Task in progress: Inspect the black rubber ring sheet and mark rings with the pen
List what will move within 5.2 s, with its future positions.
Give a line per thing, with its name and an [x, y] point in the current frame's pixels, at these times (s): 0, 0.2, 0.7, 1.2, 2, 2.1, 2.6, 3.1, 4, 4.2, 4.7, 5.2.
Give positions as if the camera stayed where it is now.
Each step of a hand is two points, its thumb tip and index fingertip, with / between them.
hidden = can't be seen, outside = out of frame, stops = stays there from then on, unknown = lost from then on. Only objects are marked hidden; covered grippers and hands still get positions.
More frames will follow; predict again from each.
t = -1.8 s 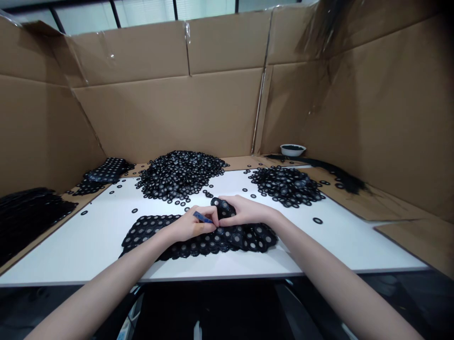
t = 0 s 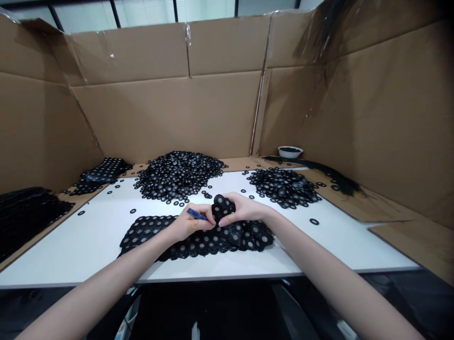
blue pen: [197, 215] [197, 216] [195, 215] [180, 201] [187, 202] [188, 204] [194, 209] [200, 213] [190, 208] [193, 211] [197, 215] [193, 211]
left hand: [214, 226]/[213, 227] [214, 227]/[213, 228] [213, 227]/[211, 229] [200, 213]/[197, 213] [205, 207]/[202, 206] [206, 208]/[203, 208] [210, 211]/[207, 215] [211, 214]/[211, 219] [209, 214]/[204, 216] [210, 216]/[207, 218] [211, 219]/[209, 223] [212, 211]/[208, 216]
right hand: [221, 227]/[218, 212] [221, 227]/[219, 212] [221, 228]/[217, 213] [221, 230]/[216, 212] [214, 210]/[213, 208] [214, 210]/[213, 210] [215, 212]/[215, 210] [217, 213]/[216, 213] [215, 221]/[216, 215] [215, 221]/[217, 215] [215, 221]/[216, 216] [214, 224]/[222, 216]

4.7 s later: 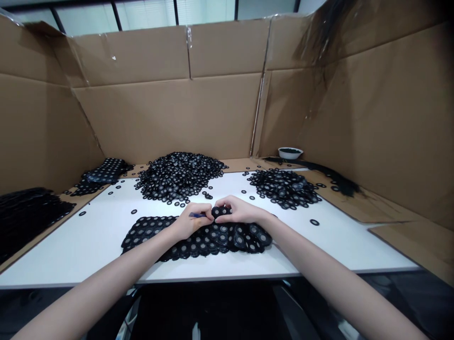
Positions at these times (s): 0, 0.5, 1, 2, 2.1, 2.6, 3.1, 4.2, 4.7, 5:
blue pen: [198, 215] [194, 212] [191, 210] [195, 216] [196, 216] [194, 213] [194, 212] [189, 209] [193, 215] [196, 217]

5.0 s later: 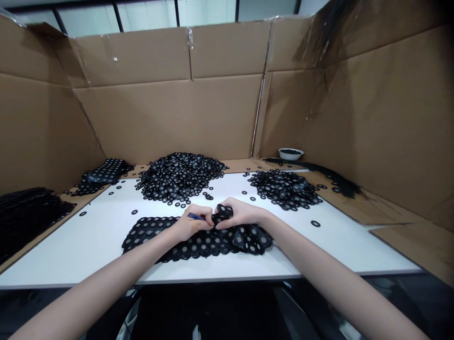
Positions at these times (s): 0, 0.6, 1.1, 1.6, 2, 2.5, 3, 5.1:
black rubber ring sheet: [238, 230] [237, 229] [238, 229] [237, 230] [237, 228] [237, 228] [237, 227] [185, 191]
right hand: [219, 229]/[220, 223] [223, 228]/[221, 218] [224, 229]/[223, 218] [225, 229]/[222, 217] [224, 220]/[224, 214] [225, 216]/[228, 209] [223, 213]/[228, 206] [233, 205]/[224, 205]

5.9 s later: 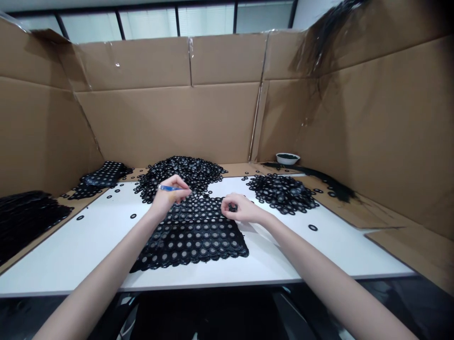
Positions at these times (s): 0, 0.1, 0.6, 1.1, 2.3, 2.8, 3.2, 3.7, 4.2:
blue pen: [169, 189] [188, 196] [206, 214] [209, 216] [211, 217] [213, 219] [214, 219] [213, 217] [212, 215]
left hand: [191, 192]/[186, 190] [208, 201]/[203, 198] [224, 219]/[218, 217] [226, 220]/[221, 220] [225, 221]/[222, 222] [226, 221]/[223, 225] [228, 221]/[226, 224] [224, 220]/[223, 221] [224, 220]/[223, 221]
right hand: [227, 213]/[225, 216] [228, 215]/[227, 218] [227, 219]/[228, 218] [232, 220]/[230, 219] [232, 221]/[229, 218] [233, 221]/[230, 219] [233, 221]/[230, 219] [231, 222]/[229, 218] [232, 231]/[228, 218]

